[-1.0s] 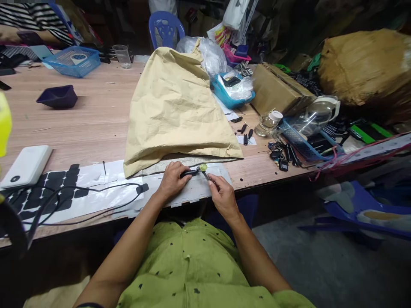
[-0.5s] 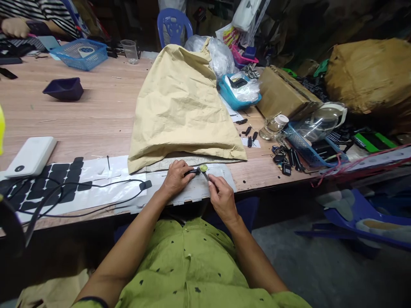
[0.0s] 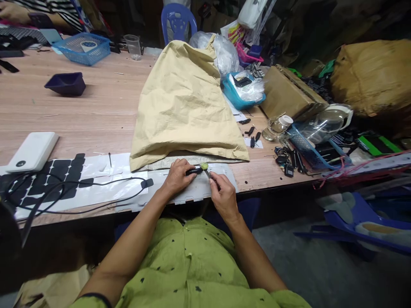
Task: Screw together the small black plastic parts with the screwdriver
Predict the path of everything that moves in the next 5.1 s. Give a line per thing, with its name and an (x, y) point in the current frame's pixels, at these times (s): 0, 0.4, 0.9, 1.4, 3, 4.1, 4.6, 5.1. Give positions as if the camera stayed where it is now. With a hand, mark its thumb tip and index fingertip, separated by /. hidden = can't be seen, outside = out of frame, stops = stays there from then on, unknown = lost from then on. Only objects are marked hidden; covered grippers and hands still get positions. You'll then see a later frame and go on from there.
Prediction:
small hammer with green-taped head: (207, 172) (212, 168) (212, 169) (210, 168) (206, 170) (210, 169) (218, 176) (211, 181)
black plastic clip: hidden hidden hidden hidden hidden (186, 171) (198, 175) (197, 176)
left hand: (193, 174)/(196, 170) (194, 175)/(195, 171) (191, 213)/(196, 209) (192, 217)/(194, 210) (213, 153)/(219, 149) (184, 174)/(184, 173) (193, 178)/(195, 175) (195, 178)/(198, 175)
right hand: (211, 179)/(205, 172) (217, 176)/(214, 169) (216, 176)/(213, 169) (214, 176)/(211, 169) (211, 176)/(208, 170) (216, 176)/(213, 169) (221, 184)/(217, 176) (215, 188)/(207, 179)

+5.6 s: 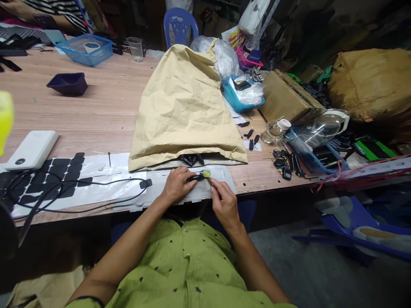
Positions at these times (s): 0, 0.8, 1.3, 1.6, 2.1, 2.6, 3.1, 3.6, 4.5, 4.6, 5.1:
small hammer with green-taped head: (209, 179) (219, 170) (218, 170) (217, 170) (215, 169) (216, 171) (220, 178) (205, 184) (220, 170) stops
black plastic clip: (195, 177) (195, 190) hidden hidden hidden hidden hidden hidden hidden hidden hidden
black plastic clip: hidden hidden hidden hidden (184, 163) (193, 177) (195, 178) (192, 179) (196, 180) (196, 181) hidden
left hand: (193, 180)/(196, 177) (195, 184)/(184, 195) (193, 217)/(191, 208) (182, 167)/(186, 161) (177, 165)/(180, 162) (191, 180)/(192, 177) (192, 181)/(193, 178) (192, 182)/(194, 178) (193, 183)/(195, 179) (193, 185)/(195, 181) (194, 214)/(198, 208)
right hand: (212, 187)/(205, 178) (223, 178)/(220, 170) (223, 179)/(219, 171) (222, 178)/(218, 171) (221, 178)/(216, 170) (222, 177)/(217, 170) (223, 185)/(218, 177) (211, 191)/(202, 182) (224, 177)/(220, 169) stops

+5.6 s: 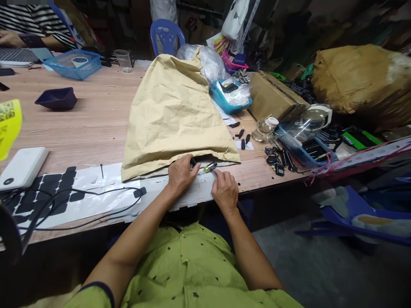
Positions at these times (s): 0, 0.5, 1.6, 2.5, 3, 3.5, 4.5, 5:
small hammer with green-taped head: (213, 171) (212, 172) (216, 174) (202, 185) (218, 171) stops
black plastic clip: (193, 163) (190, 166) (192, 181) (191, 182) (194, 184) hidden hidden hidden
black plastic clip: hidden hidden hidden hidden hidden hidden (189, 169) (190, 182)
left hand: (196, 164)/(193, 159) (188, 171)/(190, 166) (188, 185)/(192, 181) (190, 185)/(194, 180) (189, 188)/(193, 183) (188, 217)/(195, 214) (189, 173)/(188, 172) (188, 186)/(189, 181)
right hand: (218, 178)/(214, 171) (216, 178)/(213, 170) (220, 180)/(213, 172) (207, 190)/(199, 182) (223, 177)/(218, 171) stops

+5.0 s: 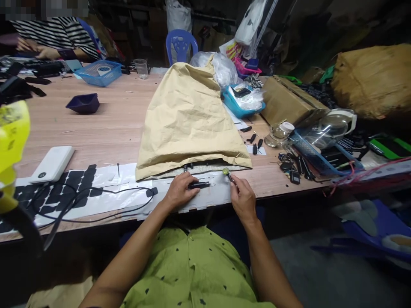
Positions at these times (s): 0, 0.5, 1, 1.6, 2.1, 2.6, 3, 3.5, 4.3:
small hammer with green-taped head: (229, 176) (215, 187) (208, 186) (222, 176) (220, 174) (218, 175) (217, 174) (218, 174) (211, 185)
black plastic clip: (199, 185) (198, 184) (195, 183) (201, 189) (201, 220) hidden hidden hidden hidden
black plastic clip: hidden hidden hidden hidden hidden hidden (181, 168) (198, 182) (198, 182)
left hand: (197, 189)/(198, 184) (197, 187)/(199, 183) (196, 187)/(199, 184) (197, 192)/(198, 188) (197, 223)/(200, 218) (187, 167)/(181, 168) (181, 171)/(177, 173) (198, 184)/(199, 181) (199, 185)/(201, 182)
right hand: (233, 183)/(227, 175) (220, 194)/(212, 187) (213, 193)/(204, 185) (227, 181)/(221, 175) (225, 181)/(220, 174) (224, 181)/(220, 174) (223, 181)/(219, 174) (224, 180)/(219, 173) (216, 192)/(208, 185)

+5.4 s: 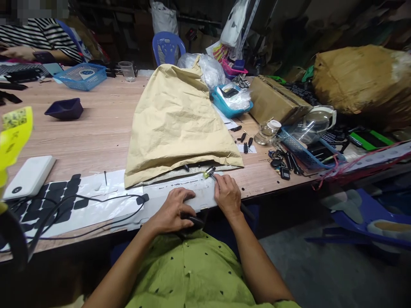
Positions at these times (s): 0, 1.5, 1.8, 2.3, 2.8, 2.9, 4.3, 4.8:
small hammer with green-taped head: (212, 175) (215, 178) (206, 186) (196, 189) (212, 175) (212, 176) (208, 176) (207, 175)
left hand: (190, 225)/(195, 219) (189, 189)/(190, 185) (190, 188)/(191, 185) (190, 188)/(191, 186) (193, 191)/(193, 188) (193, 194)/(194, 191) (200, 158)/(195, 157) (188, 169)/(189, 167)
right hand: (218, 182)/(213, 175) (219, 184)/(212, 177) (211, 192)/(203, 186) (203, 195)/(194, 188) (218, 180)/(213, 175) (218, 181)/(213, 175) (213, 181)/(209, 175) (213, 180)/(208, 175)

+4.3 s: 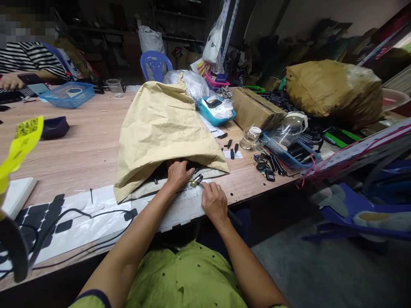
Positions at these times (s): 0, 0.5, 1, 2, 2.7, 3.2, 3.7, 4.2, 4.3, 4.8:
small hammer with green-taped head: (200, 184) (199, 183) (204, 184) (188, 201) (206, 183) (205, 183) (203, 182) (204, 183) (205, 183) (197, 194)
black plastic clip: hidden (180, 178) (181, 197) (179, 198) (190, 231) hidden hidden hidden hidden hidden
left hand: (191, 167)/(187, 166) (179, 179)/(180, 177) (180, 200)/(180, 197) (181, 200)/(184, 199) (187, 235)/(190, 228) (187, 198)/(189, 196) (191, 173)/(189, 174) (180, 195)/(181, 193) stops
right hand: (205, 189)/(200, 183) (204, 188)/(200, 183) (209, 189)/(203, 183) (193, 206)/(184, 200) (211, 188)/(206, 182) (210, 188)/(205, 182) (208, 189)/(203, 181) (210, 188)/(204, 182) (210, 189)/(204, 182) (202, 200)/(193, 194)

